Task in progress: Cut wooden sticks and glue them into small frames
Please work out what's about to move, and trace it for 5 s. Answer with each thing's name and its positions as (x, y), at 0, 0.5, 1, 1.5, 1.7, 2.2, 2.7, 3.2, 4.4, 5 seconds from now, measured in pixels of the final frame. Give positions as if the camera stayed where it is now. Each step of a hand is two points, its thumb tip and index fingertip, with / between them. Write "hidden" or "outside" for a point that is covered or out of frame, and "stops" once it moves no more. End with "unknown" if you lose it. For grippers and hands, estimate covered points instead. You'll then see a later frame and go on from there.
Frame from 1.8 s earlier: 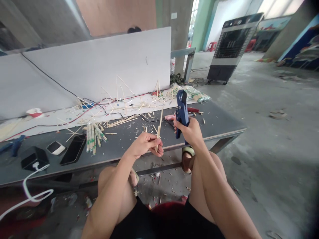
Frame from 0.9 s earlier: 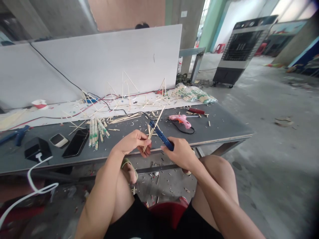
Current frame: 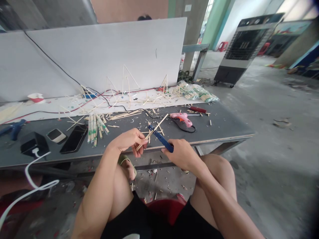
blue cutting pliers: (161, 139) (159, 138) (164, 129) (161, 128) stops
long wooden stick: (153, 131) (152, 130) (156, 121) (158, 118) (159, 117) stops
short wooden stick: (143, 141) (141, 139) (130, 122) hidden hidden hidden hidden hidden hidden hidden
left hand: (151, 142)/(146, 149) (149, 140)/(144, 147) (130, 125)/(128, 128) (148, 124)/(149, 125) (148, 123)/(150, 125) (145, 121)/(149, 123) (145, 120)/(147, 123) stops
right hand: (164, 149)/(168, 153) (163, 149)/(166, 153) (163, 140)/(166, 144) (160, 139)/(163, 143) stops

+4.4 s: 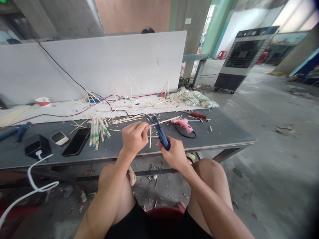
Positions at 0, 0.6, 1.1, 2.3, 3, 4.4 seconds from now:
blue cutting pliers: (162, 134) (161, 134) (160, 134) (159, 134) (159, 134) (153, 135)
long wooden stick: (163, 122) (162, 122) (161, 122) (161, 122) (161, 122) (156, 123)
left hand: (147, 126)/(148, 129) (147, 126)/(148, 129) (150, 126)/(148, 131) (149, 126)/(144, 133) (148, 126)/(147, 130) (142, 127)/(140, 136)
right hand: (160, 143)/(162, 147) (160, 144)/(163, 148) (158, 145)/(162, 149) (158, 144)/(161, 147) (158, 144)/(160, 147) (154, 145)/(155, 147)

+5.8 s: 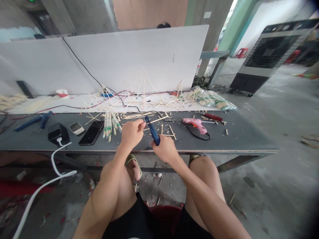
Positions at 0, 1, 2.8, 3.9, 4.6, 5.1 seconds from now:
blue cutting pliers: (153, 131) (191, 120) (176, 119) (167, 115) (176, 111) (212, 116)
long wooden stick: (156, 121) (153, 137) stops
short wooden stick: hidden hidden (139, 117) (146, 127) (147, 122) (179, 128)
short wooden stick: hidden (147, 129) (136, 119) (147, 129) (153, 121) (187, 124)
left hand: (144, 124)/(143, 130) (147, 129)/(147, 129) (144, 115)/(145, 120) (152, 128)/(151, 128) (153, 122)/(154, 125) (189, 127)/(188, 129)
right hand: (153, 142)/(155, 144) (189, 129)/(194, 129) (177, 132)/(177, 129) (173, 125)/(172, 123) (163, 122)/(167, 119) (196, 126)/(198, 122)

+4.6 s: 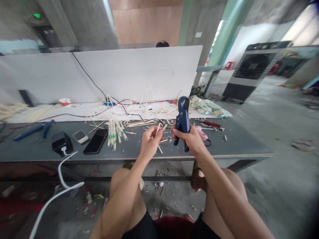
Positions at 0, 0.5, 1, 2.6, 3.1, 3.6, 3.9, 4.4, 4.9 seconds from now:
blue cutting pliers: (182, 119) (214, 123) (194, 132) (183, 131) (181, 128) (184, 126) (199, 122) (208, 125) (222, 122)
short wooden stick: (158, 129) (186, 135) (175, 131) hidden (167, 127) (172, 128) (173, 129) (185, 132) (194, 135)
short wooden stick: (163, 129) (193, 131) (185, 129) hidden (173, 127) (179, 127) (182, 127) (182, 128) (182, 130)
left hand: (164, 130)/(164, 132) (196, 133)/(194, 136) (190, 129)/(185, 129) unknown
right hand: (172, 129)/(174, 126) (201, 132)/(202, 129) (203, 143)/(201, 128) (194, 140)/(193, 136) (191, 136)/(189, 134) (193, 135)/(192, 130) (196, 131)/(195, 130) (193, 133)/(196, 134) (203, 126)/(206, 128)

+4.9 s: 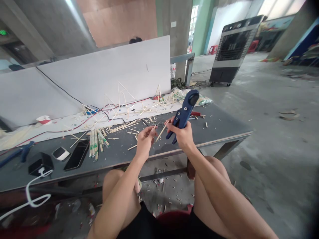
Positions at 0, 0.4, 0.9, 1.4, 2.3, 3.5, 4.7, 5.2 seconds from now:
blue cutting pliers: (183, 114) (169, 117) (158, 127) (156, 127) (152, 126) (225, 120) (218, 122) (218, 122)
short wooden stick: (161, 133) (153, 127) (143, 127) (142, 127) (139, 126) (152, 125) (158, 130) (153, 128)
short wooden stick: (152, 129) (147, 131) (139, 129) (137, 129) (135, 127) (147, 129) (144, 128) (143, 129)
left hand: (157, 128)/(158, 128) (153, 129)/(155, 132) (145, 127)/(146, 127) (144, 127)/(145, 129) (142, 125)/(139, 136) (152, 127)/(153, 128) (147, 127)/(151, 127) (146, 128)/(147, 126)
right hand: (167, 122)/(172, 123) (164, 127)/(166, 127) (163, 133)/(165, 126) (163, 133)/(164, 128) (161, 133)/(162, 132) (214, 121)/(227, 120) (156, 121)/(153, 122) (150, 126)/(146, 126)

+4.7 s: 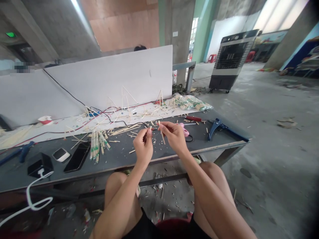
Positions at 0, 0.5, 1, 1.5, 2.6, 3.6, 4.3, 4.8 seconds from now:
pink hot glue gun: (183, 129) (183, 129) (183, 129) (183, 129) (177, 126) (182, 112) (173, 125) (172, 126)
short wooden stick: (162, 133) (157, 132) (158, 132) (159, 133) (168, 142) stops
left hand: (152, 130)/(154, 131) (150, 131)/(151, 129) (150, 131)/(150, 131) (151, 133)/(151, 131) (147, 132)/(147, 129) (147, 129)/(149, 129) stops
right hand: (160, 125)/(157, 126) (154, 130)/(150, 130) (153, 131)/(149, 130) (153, 132)/(149, 131) (168, 130)/(171, 133) (179, 117)/(181, 120) (166, 130)/(168, 130) (169, 132)/(171, 133)

